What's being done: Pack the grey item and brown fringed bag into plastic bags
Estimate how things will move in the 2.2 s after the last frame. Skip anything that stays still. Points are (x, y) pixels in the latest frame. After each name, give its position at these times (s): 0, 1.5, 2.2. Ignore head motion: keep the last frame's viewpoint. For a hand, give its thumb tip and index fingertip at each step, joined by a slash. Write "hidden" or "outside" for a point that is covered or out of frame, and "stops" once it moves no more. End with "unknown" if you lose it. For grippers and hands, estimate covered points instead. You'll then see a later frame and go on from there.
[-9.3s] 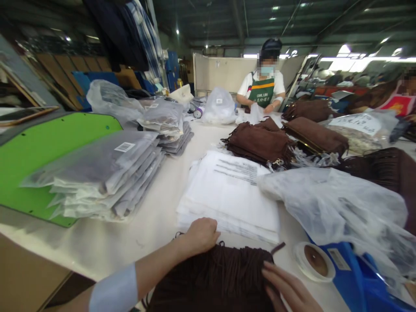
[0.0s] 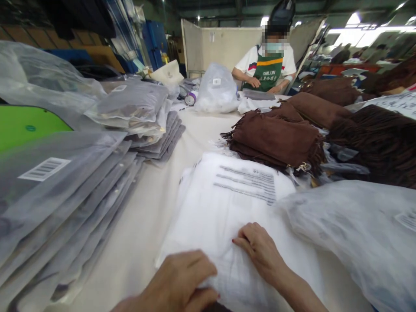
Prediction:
translucent plastic bag with printed text: (235, 218) (235, 235) (239, 248)
right hand: (235, 238)/(241, 246) (295, 271)/(284, 265) outside/(332, 297)

